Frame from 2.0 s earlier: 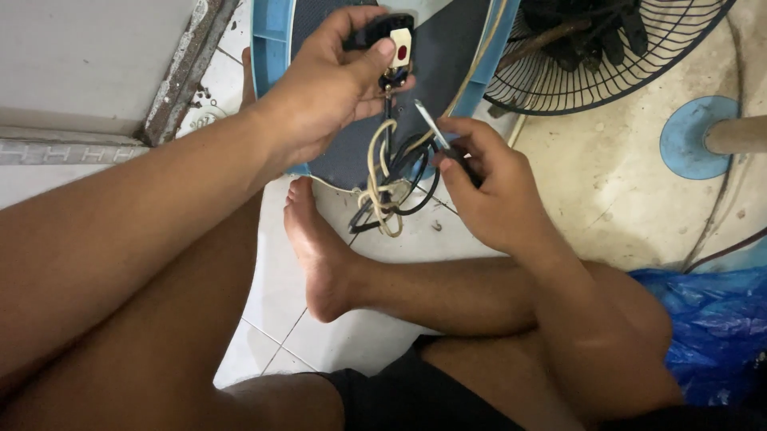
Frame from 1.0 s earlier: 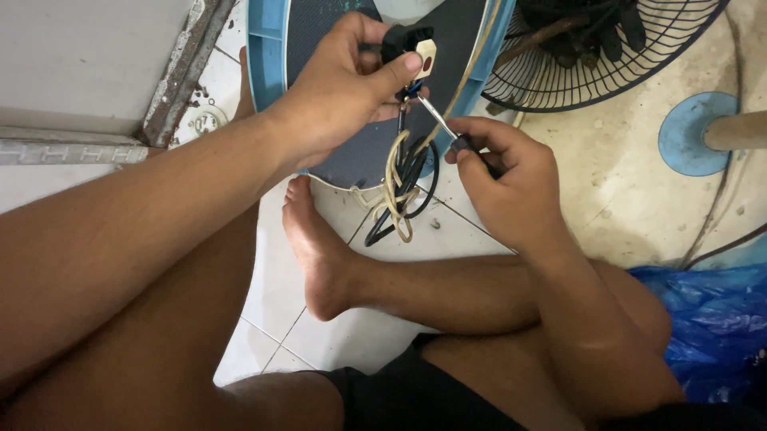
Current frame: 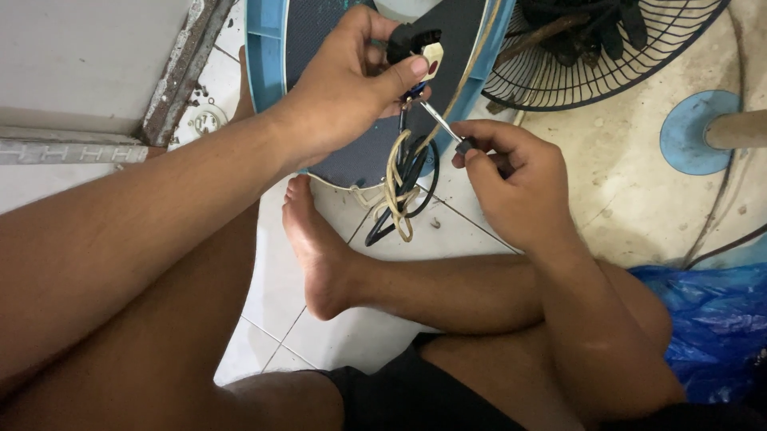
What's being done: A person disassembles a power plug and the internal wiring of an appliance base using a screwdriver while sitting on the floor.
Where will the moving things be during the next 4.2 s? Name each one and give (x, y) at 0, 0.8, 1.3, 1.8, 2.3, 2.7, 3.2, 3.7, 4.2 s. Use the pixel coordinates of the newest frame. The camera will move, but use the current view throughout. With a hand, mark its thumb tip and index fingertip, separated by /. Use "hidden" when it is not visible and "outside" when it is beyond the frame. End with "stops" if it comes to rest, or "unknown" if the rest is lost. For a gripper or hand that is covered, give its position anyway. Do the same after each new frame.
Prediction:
black-handled screwdriver: (464, 145) (468, 152) (454, 158) (451, 144) (447, 159) (452, 170) (453, 158) (448, 166) (462, 164)
black and cream power plug: (418, 55) (426, 68) (424, 77) (423, 71) (415, 78) (417, 86) (406, 76) (409, 99) (409, 98)
bundle of black and cream cords: (401, 189) (399, 195) (397, 196) (394, 195) (389, 195) (392, 199) (389, 198) (393, 202) (396, 202)
left hand: (418, 70)/(406, 43) (422, 88)/(410, 48) (422, 97)/(408, 61) (422, 90)/(408, 52) (416, 88)/(394, 64) (424, 92)/(393, 70) (419, 84)/(384, 76) (421, 99)/(386, 89) (420, 99)/(386, 91)
right hand: (472, 161)/(456, 130) (480, 148)/(455, 131) (464, 153)/(441, 164) (455, 157)/(445, 149) (441, 166)/(446, 146) (465, 156)/(447, 180) (437, 170)/(452, 147) (455, 166)/(456, 175) (446, 179)/(469, 136)

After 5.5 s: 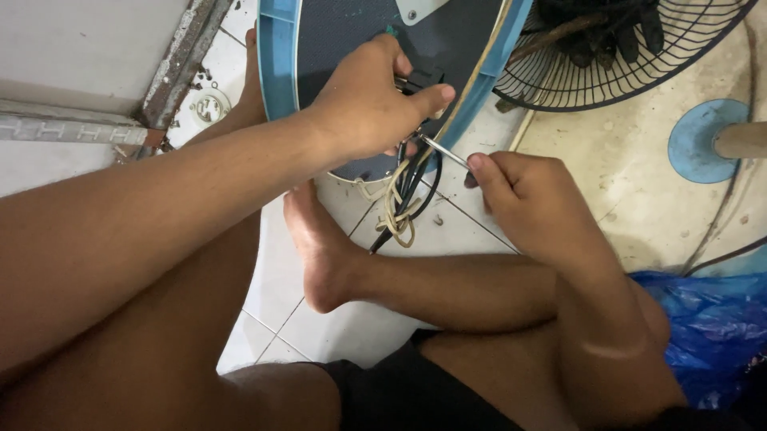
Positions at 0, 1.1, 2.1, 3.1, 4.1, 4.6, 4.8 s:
black-handled screwdriver: (470, 170) (482, 157) (482, 157) (466, 163) (467, 167) (457, 179) (468, 170)
left hand: (441, 96)/(404, 81) (445, 96)/(412, 94) (440, 93)/(407, 91) (439, 104)/(404, 77) (437, 101)/(405, 85) (439, 116)/(404, 96) (438, 110)/(404, 88)
right hand: (475, 166)/(471, 188) (474, 169)/(477, 142) (472, 168)/(477, 142) (459, 178)/(468, 155) (452, 186)/(487, 128) (464, 176)/(455, 207) (456, 184)/(471, 175)

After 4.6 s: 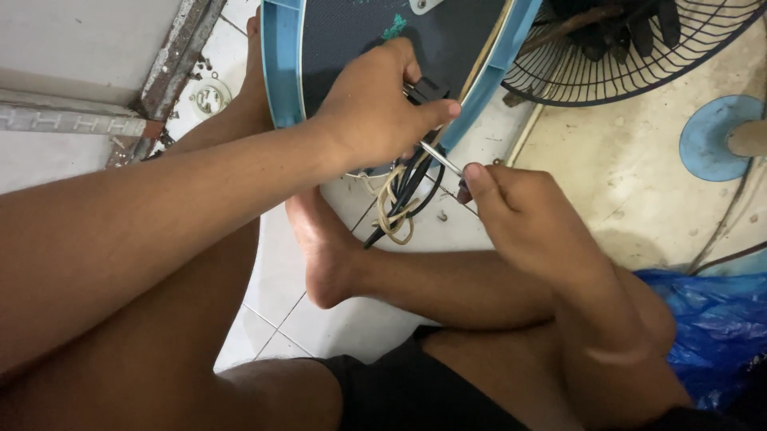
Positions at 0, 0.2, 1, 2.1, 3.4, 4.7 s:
black-handled screwdriver: (464, 177) (476, 168) (476, 164) stops
left hand: (448, 112)/(413, 91) (447, 106)/(413, 82) (441, 103)/(408, 86) (447, 101)/(413, 88) stops
right hand: (471, 174)/(461, 205) (464, 182)/(478, 174) (461, 184)/(486, 165) (470, 182)/(493, 162) (470, 186)/(495, 159) (477, 172)/(481, 162)

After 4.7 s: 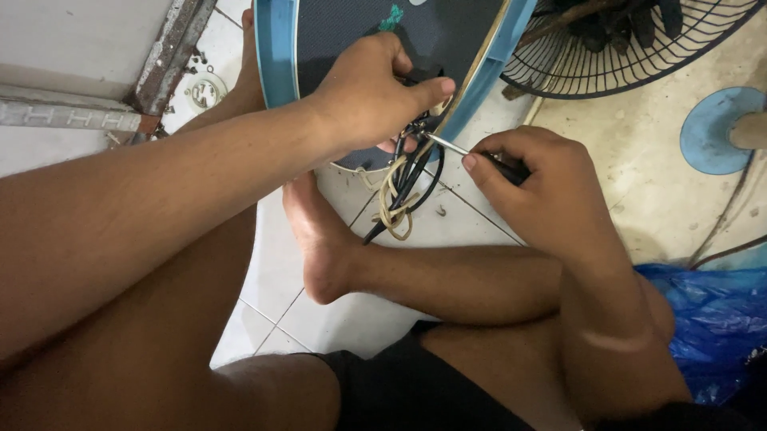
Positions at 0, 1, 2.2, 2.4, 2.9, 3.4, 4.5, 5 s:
black-handled screwdriver: (478, 157) (481, 154) (476, 156) (477, 155) (478, 157) (483, 160) (475, 139) (475, 137)
black and cream power plug: (430, 95) (425, 88) (420, 83) (421, 83) (423, 83) (429, 92) (452, 109) (454, 110)
bundle of black and cream cords: (400, 194) (400, 195) (396, 193) (397, 192) (396, 192) (397, 192) (421, 205) (418, 206)
left hand: (442, 90)/(411, 84) (439, 90)/(407, 75) (433, 87)/(403, 77) (435, 86)/(403, 75) (435, 86)/(402, 72) (434, 79)/(406, 89) (466, 97)/(440, 120) (466, 94)/(435, 117)
right hand: (473, 166)/(478, 156) (468, 176)/(481, 141) (500, 156)/(488, 126) (483, 181)/(492, 119) (482, 181)/(486, 123) (485, 172)/(478, 147) (451, 154)/(458, 139) (450, 148)/(458, 136)

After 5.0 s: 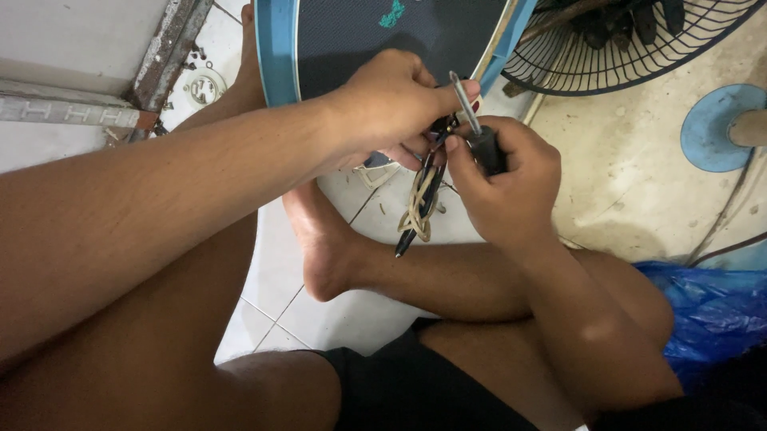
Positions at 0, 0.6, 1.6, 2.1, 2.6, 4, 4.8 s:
black-handled screwdriver: (479, 134) (480, 139) (452, 193) (435, 183) (447, 183) (530, 76) (558, 68)
black and cream power plug: (459, 107) (463, 106) (405, 41) (398, 44) (404, 36) (456, 98) (479, 81)
bundle of black and cream cords: (421, 202) (413, 199) (359, 158) (355, 154) (354, 151) (395, 162) (395, 158)
left hand: (471, 90)/(439, 114) (478, 92)/(448, 112) (406, 11)/(408, 50) (385, 19)/(390, 37) (388, 33)/(395, 39) (403, 97)/(438, 68) (411, 98)/(418, 93)
right hand: (454, 145)/(462, 133) (457, 140)/(467, 124) (459, 210)/(463, 211) (445, 194)/(449, 189) (461, 193)/(461, 197) (477, 108)/(502, 107) (501, 91)/(525, 96)

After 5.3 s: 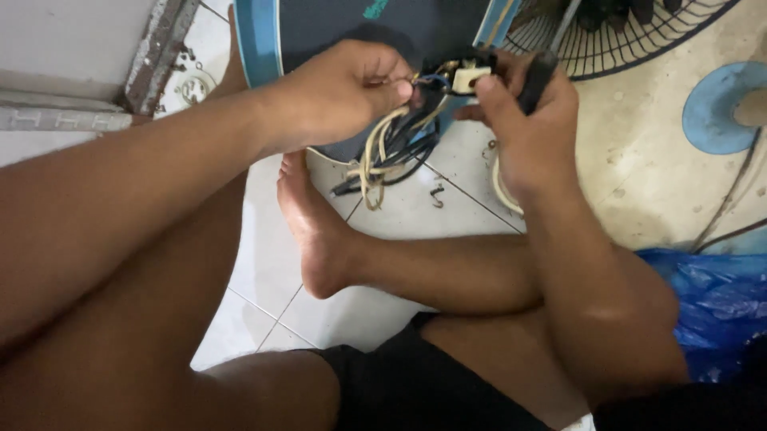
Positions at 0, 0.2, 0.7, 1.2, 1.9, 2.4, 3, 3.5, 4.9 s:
black-handled screwdriver: (546, 60) (564, 48) (559, 47) (561, 48) (552, 48) (560, 54) (568, 55) (552, 61) (556, 59)
black and cream power plug: (469, 75) (485, 72) (479, 81) (480, 83) (477, 91) (481, 93) (485, 74) stops
bundle of black and cream cords: (383, 154) (388, 166) (343, 161) (330, 174) (322, 174) (322, 183) (329, 186) (361, 193) (357, 202)
left hand: (403, 92)/(409, 105) (424, 91)/(426, 101) (435, 99)/(425, 107) (437, 111)/(424, 115) (434, 113)/(423, 116) (437, 114)/(438, 106) (444, 106)/(432, 110) (452, 109)/(440, 113) (450, 111)/(437, 116)
right hand: (486, 88)/(510, 96) (511, 78)/(526, 80) (499, 90)/(524, 84) (508, 82)/(524, 80) (501, 90)/(521, 90) (506, 95)/(527, 94) (502, 107)/(531, 89) (471, 108)/(511, 93) (474, 108)/(517, 88)

